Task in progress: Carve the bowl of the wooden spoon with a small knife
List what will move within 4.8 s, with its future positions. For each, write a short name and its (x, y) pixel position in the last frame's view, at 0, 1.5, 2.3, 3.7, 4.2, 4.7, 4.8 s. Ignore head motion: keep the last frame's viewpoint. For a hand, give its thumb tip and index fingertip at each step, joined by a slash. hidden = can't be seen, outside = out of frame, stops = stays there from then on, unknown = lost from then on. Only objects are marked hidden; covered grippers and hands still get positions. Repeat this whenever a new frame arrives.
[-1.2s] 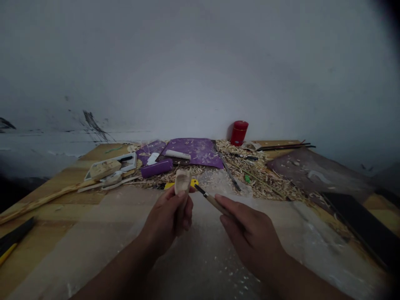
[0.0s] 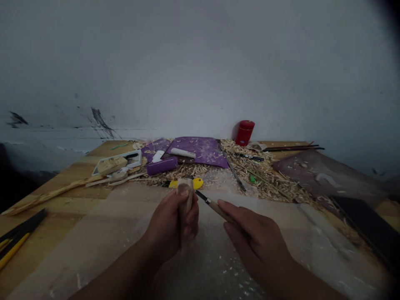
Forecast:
wooden spoon: (186, 208) (195, 216) (192, 225) (187, 212) (202, 199) (198, 191) (202, 193)
small wooden-handled carving knife: (216, 208) (212, 203) (207, 206) (205, 196) (223, 195) (241, 226) (241, 229)
left hand: (190, 193)/(196, 202) (197, 201)/(203, 217) (194, 204)/(201, 225) (192, 194)/(196, 205) (206, 200)/(203, 201) (204, 196)/(200, 196) (207, 197)/(202, 196)
right hand: (229, 226)/(219, 205) (229, 228)/(215, 204) (229, 233)/(213, 208) (221, 221)/(206, 199) (230, 201)/(221, 187) (259, 241)/(246, 223) (262, 247)/(247, 227)

